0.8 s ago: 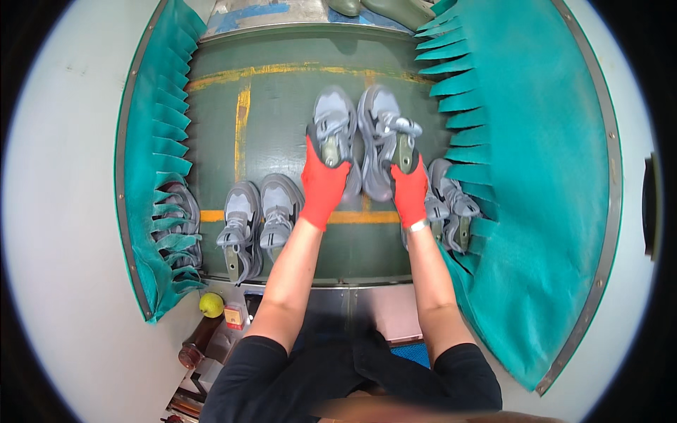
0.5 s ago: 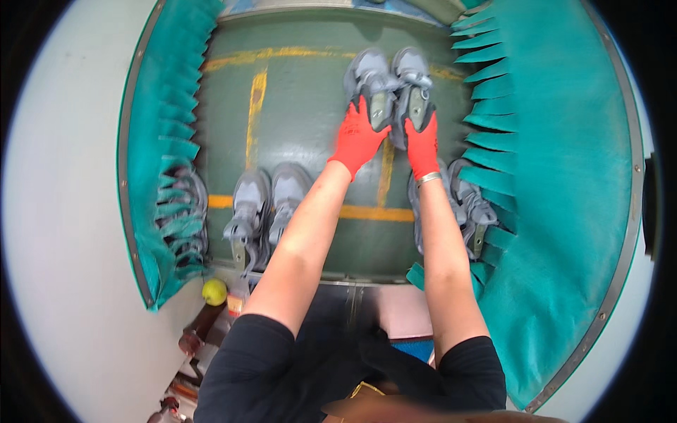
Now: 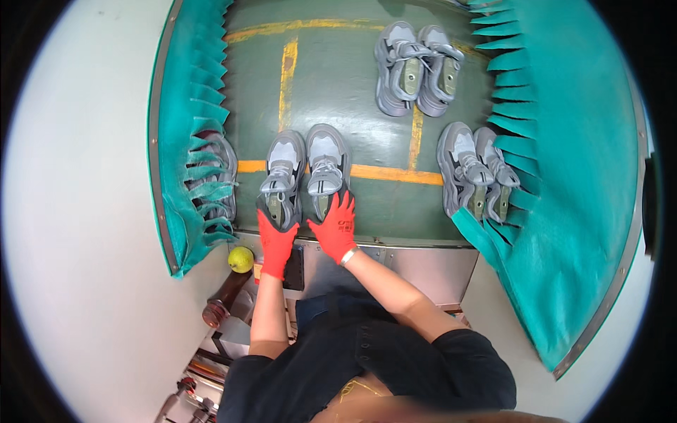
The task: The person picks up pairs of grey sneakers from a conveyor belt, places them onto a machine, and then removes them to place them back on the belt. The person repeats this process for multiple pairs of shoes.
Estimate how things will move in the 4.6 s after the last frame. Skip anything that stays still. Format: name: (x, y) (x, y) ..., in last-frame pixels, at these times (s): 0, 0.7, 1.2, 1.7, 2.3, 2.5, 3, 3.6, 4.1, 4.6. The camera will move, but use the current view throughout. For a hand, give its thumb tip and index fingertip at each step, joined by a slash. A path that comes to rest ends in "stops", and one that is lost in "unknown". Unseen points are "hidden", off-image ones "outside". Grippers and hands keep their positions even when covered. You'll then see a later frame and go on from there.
grey sneaker: (282, 178) (387, 166) (390, 171) stops
grey sneaker: (328, 172) (431, 168) (424, 168) (427, 169) (433, 171) stops
grey sneaker: (215, 182) (215, 182) (215, 173) (249, 180) (352, 260) (348, 282) (349, 285) (347, 282) (344, 281) (342, 331)
left hand: (293, 223)/(256, 206) (394, 205)/(369, 177) (225, 203)/(193, 198) (258, 191)/(235, 184) (356, 288)/(342, 268) (345, 286)/(337, 262) (346, 270)/(340, 259) (350, 279)/(352, 265) (345, 282)/(333, 262) (319, 333)/(312, 322)
right hand: (311, 224)/(337, 194) (425, 205)/(451, 191) (421, 203)/(446, 186) (420, 199)/(448, 183) (361, 285)/(359, 263) (374, 283)/(363, 268) (371, 260)/(372, 251) (348, 304)/(355, 293) (356, 296)/(364, 273) (368, 304)/(367, 275)

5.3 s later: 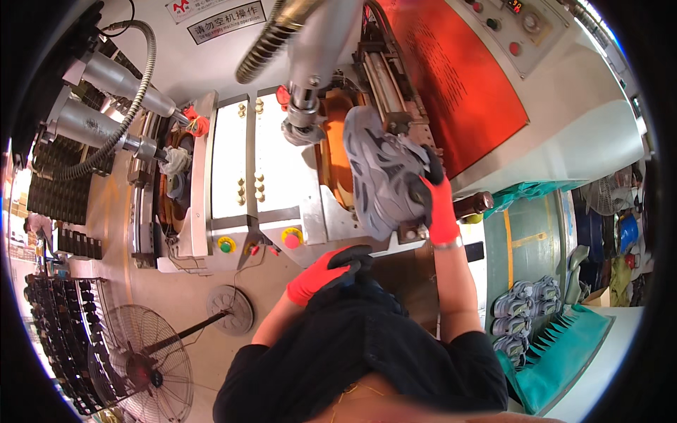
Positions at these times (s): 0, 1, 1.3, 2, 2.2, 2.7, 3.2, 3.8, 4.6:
grey sneaker: (385, 172) (337, 129) (337, 129) (337, 129) (337, 129) (337, 129) (337, 129) hidden hidden
grey sneaker: (178, 178) (178, 178) (178, 178) (177, 183) (163, 207) (197, 265) (425, 344) (502, 331) (523, 328)
left hand: (357, 268)/(369, 254) (294, 239)/(298, 228) (260, 229)/(263, 213) (165, 178)/(165, 174) (147, 213)/(152, 206) (177, 299)/(171, 266) (355, 375)/(356, 331) (507, 324)/(511, 301) (509, 339)/(517, 311)
right hand: (411, 176)/(421, 148) (357, 181)/(379, 162) (367, 220)/(379, 195) (273, 270)/(277, 241) (239, 264)/(239, 239) (230, 314)/(246, 267) (409, 382)/(450, 358) (487, 335)/(493, 327) (555, 334)/(569, 318)

